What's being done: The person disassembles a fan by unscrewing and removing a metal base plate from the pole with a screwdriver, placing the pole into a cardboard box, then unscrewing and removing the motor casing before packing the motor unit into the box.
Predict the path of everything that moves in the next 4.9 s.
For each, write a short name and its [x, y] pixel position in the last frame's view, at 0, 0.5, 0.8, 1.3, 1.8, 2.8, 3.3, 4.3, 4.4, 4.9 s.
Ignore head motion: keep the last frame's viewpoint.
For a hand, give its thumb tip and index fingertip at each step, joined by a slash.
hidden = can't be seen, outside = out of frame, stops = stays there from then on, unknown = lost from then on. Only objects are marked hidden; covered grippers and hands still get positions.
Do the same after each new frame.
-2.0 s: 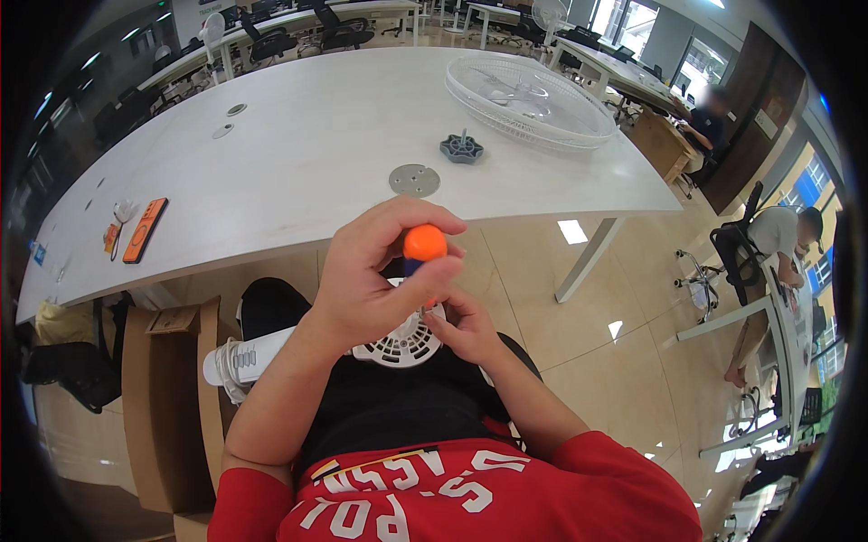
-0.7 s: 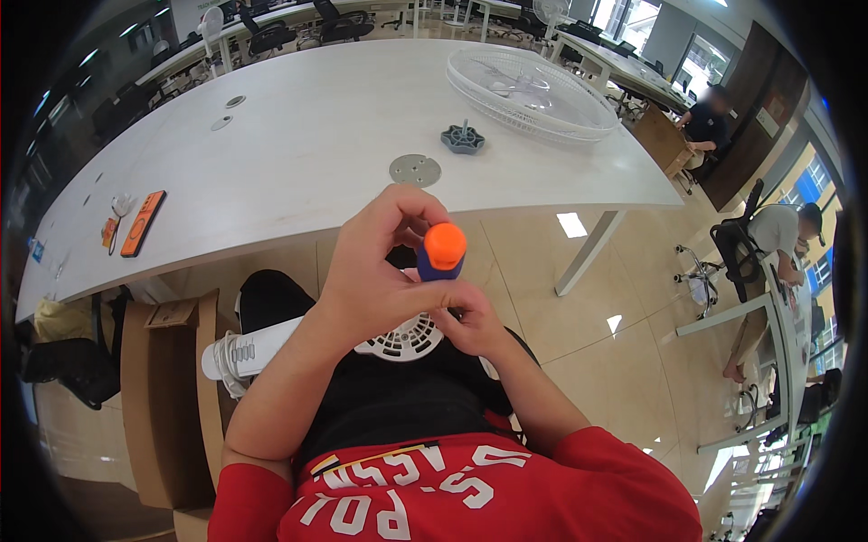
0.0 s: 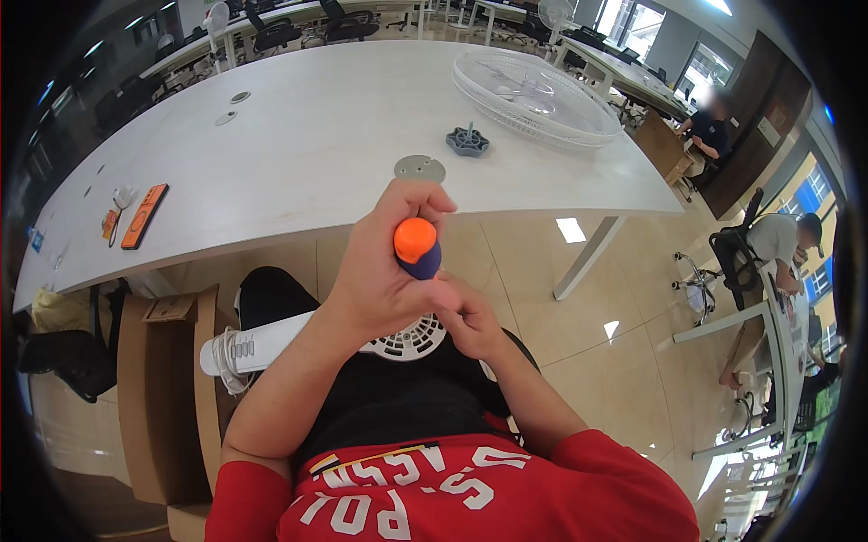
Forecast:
orange and blue screwdriver: [420, 257] [431, 255] [409, 244] [370, 291] [382, 301] [394, 296] [400, 285] [403, 292] [398, 292] [438, 318]
round white vented motor cover: [408, 335] [403, 328] [401, 320] [407, 315] [407, 322] stops
fan motor unit with white neck and cord: [271, 343] [268, 343] [264, 344] [253, 347] [261, 346] [269, 345] [265, 345] [273, 346] [272, 347] [261, 348]
left hand: [462, 266]/[446, 214] [463, 256]/[442, 223] [436, 212]/[410, 200] [363, 275]/[357, 243] [392, 288]/[374, 258] [383, 276]/[406, 253] [408, 275]/[421, 254] [446, 276]/[397, 267] [441, 272]/[394, 262] [419, 301]/[461, 275]
right hand: [437, 307]/[423, 303] [431, 312]/[423, 308] [427, 312]/[423, 306] [423, 333]/[432, 294] [399, 357]/[409, 321] [410, 340]/[411, 326] [427, 327]/[411, 322] [415, 345]/[407, 323] [412, 347]/[405, 324] [408, 342]/[405, 323]

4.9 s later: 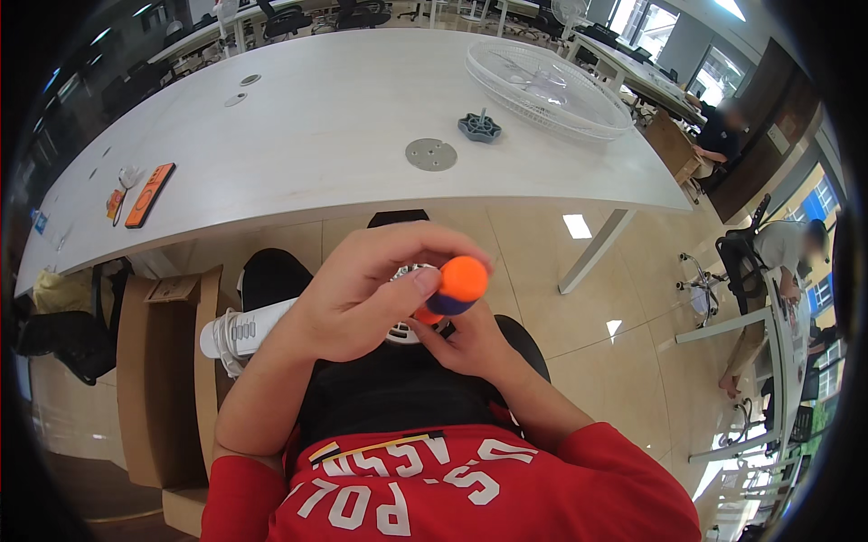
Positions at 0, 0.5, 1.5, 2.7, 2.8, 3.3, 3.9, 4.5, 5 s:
orange and blue screwdriver: [449, 295] [415, 256] [412, 270] [403, 262] [397, 265] [393, 261] [397, 254] stops
left hand: [431, 276]/[474, 253] [446, 280]/[417, 212] [419, 272]/[433, 212] [423, 251]/[413, 194] [426, 266]/[411, 187] [427, 248]/[419, 209] [424, 230]/[434, 215] [427, 246]/[423, 198] [437, 242]/[424, 214]
right hand: [414, 325]/[412, 305] [415, 321]/[411, 306] [428, 332]/[413, 308] [414, 343]/[412, 308] [412, 343]/[412, 308] unknown

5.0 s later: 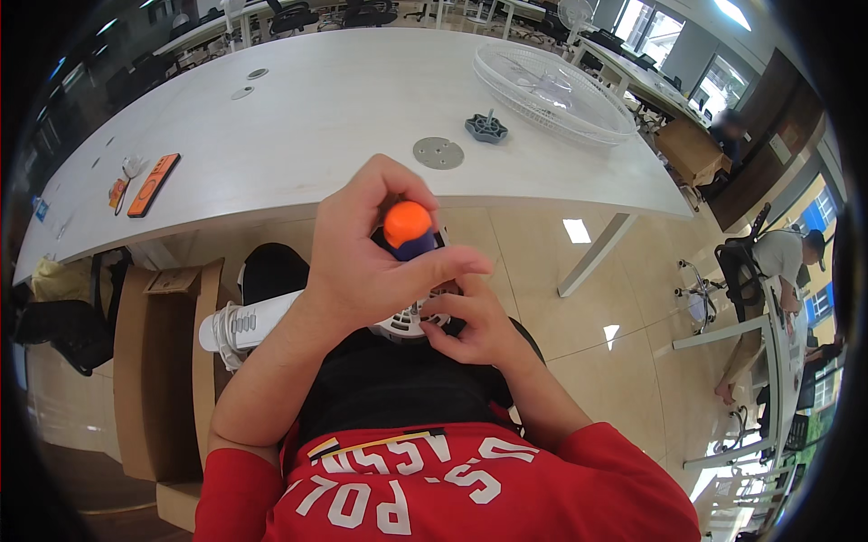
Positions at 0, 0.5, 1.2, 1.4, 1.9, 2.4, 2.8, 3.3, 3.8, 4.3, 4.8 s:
orange and blue screwdriver: [411, 243] [417, 241] [418, 245] [407, 237] [421, 233] [411, 254] [347, 235] [344, 233] [364, 231] [352, 219] [359, 219]
round white vented motor cover: [408, 309] [406, 308] [406, 309] [405, 307] [406, 301] [406, 304] [407, 291] [402, 292] [399, 295] [398, 293] [401, 309]
fan motor unit with white neck and cord: [266, 318] [261, 320] [259, 321] [261, 321] [261, 320] [266, 319] [329, 311] [327, 314] [269, 320] [264, 320] [262, 323]
left hand: [449, 236]/[437, 209] [445, 234]/[453, 199] [454, 265]/[446, 190] [467, 264]/[440, 203] [442, 235]/[434, 191] [427, 227]/[423, 222] [317, 191]/[351, 204] [313, 197]/[344, 204] [378, 202]/[372, 204] [393, 191]/[374, 191] [384, 194]/[386, 197]
right hand: [428, 329]/[424, 311] [426, 329]/[424, 312] [428, 325]/[421, 311] [429, 324]/[421, 311] [428, 326]/[423, 311] [427, 324]/[420, 311] [428, 324]/[425, 293] [389, 335]/[397, 235] [389, 335]/[396, 242] [390, 327]/[393, 255] [387, 300]/[391, 281]

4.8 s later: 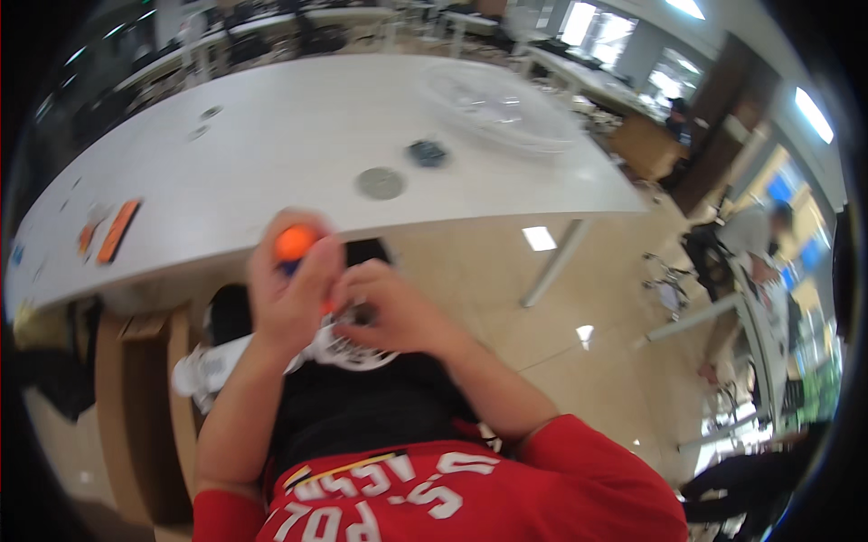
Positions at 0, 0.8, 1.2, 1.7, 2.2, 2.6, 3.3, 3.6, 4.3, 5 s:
orange and blue screwdriver: [300, 260] [278, 260] [288, 279] [290, 278] [303, 277] [303, 280] [313, 273] [303, 278] [301, 269] [321, 271]
fan motor unit with white neck and cord: [228, 363] [285, 355] [286, 354] [279, 356] [279, 355] [280, 355] [284, 356] stops
left hand: [320, 234]/[323, 236] [261, 242]/[264, 215] [282, 260]/[278, 209] [312, 259]/[284, 238] [321, 269]/[295, 231] [300, 264]/[294, 220] [326, 261]/[306, 230] [292, 259]/[293, 221] [298, 252]/[285, 208] [344, 263]/[322, 225]

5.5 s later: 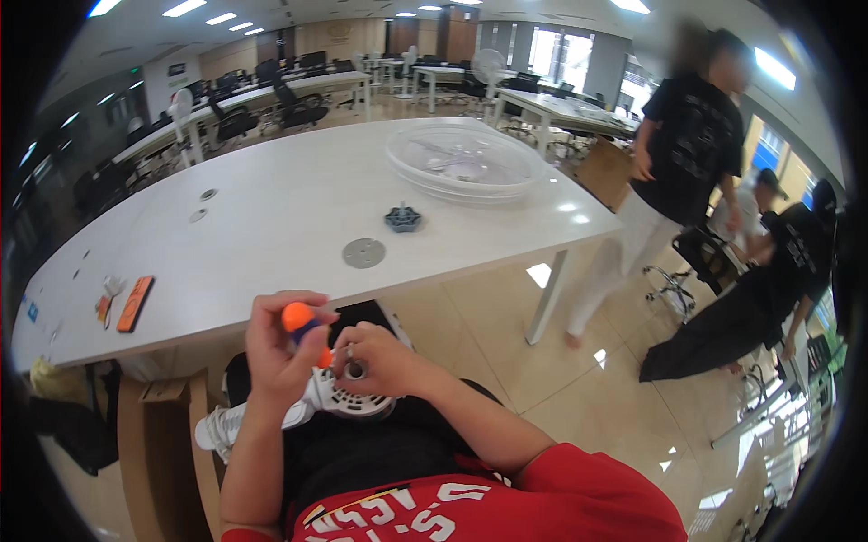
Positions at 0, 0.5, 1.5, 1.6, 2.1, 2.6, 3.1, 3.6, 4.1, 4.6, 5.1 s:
orange and blue screwdriver: [308, 333] [309, 339] [309, 332] [314, 328] [308, 332] [314, 332] [286, 322] [303, 374] [311, 386] stops
round white vented motor cover: [357, 389] [354, 389] [354, 390] [355, 389] [354, 389] [353, 390] [352, 385] [349, 382] [350, 381] [348, 379] [347, 373]
fan motor unit with white neck and cord: [294, 409] [297, 411] [248, 420] [247, 420] [246, 421] [248, 422] [245, 421] [283, 416] [288, 410] stops
left hand: [318, 326]/[302, 301] [321, 337]/[315, 304] [312, 326]/[311, 296] [321, 324]/[310, 293] [300, 326]/[316, 294] [346, 336]/[315, 304] [291, 313]/[295, 288] [333, 411]/[306, 365] [340, 422]/[311, 375] stops
right hand: [344, 386]/[345, 378] [343, 384]/[345, 377] [343, 385]/[344, 378] [343, 384]/[344, 377] [342, 385]/[344, 377] [346, 384]/[347, 376] [346, 382]/[347, 375] [355, 411]/[347, 373] [374, 418]/[341, 349] [372, 416]/[339, 343] [371, 410]/[343, 333]

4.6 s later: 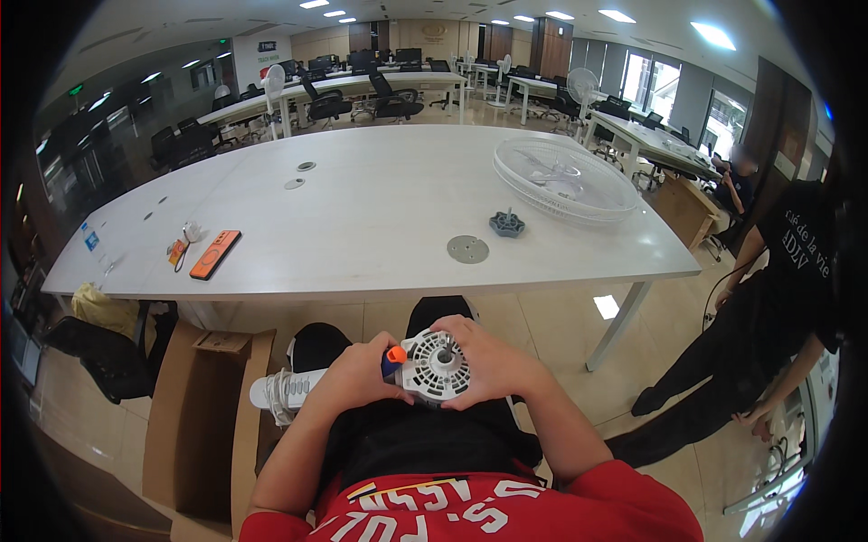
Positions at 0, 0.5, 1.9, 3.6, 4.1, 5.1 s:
orange and blue screwdriver: [391, 362] [387, 362] [387, 361] [378, 363] [377, 359] [395, 335]
round white vented motor cover: [438, 363] [440, 357] [431, 316] [400, 246] stops
fan motor unit with white neck and cord: [364, 382] [365, 382] [422, 374] [423, 371] [431, 362] [451, 352]
left hand: [413, 400]/[394, 352] [409, 401]/[387, 352] [405, 392]/[389, 351] [399, 397]/[383, 358] [404, 395]/[385, 356] [407, 383]/[396, 327]
right hand: [448, 404]/[435, 328] [450, 398]/[441, 319] [449, 362]/[429, 278] [437, 415]/[455, 333] [442, 408]/[452, 333] [460, 399]/[479, 325]

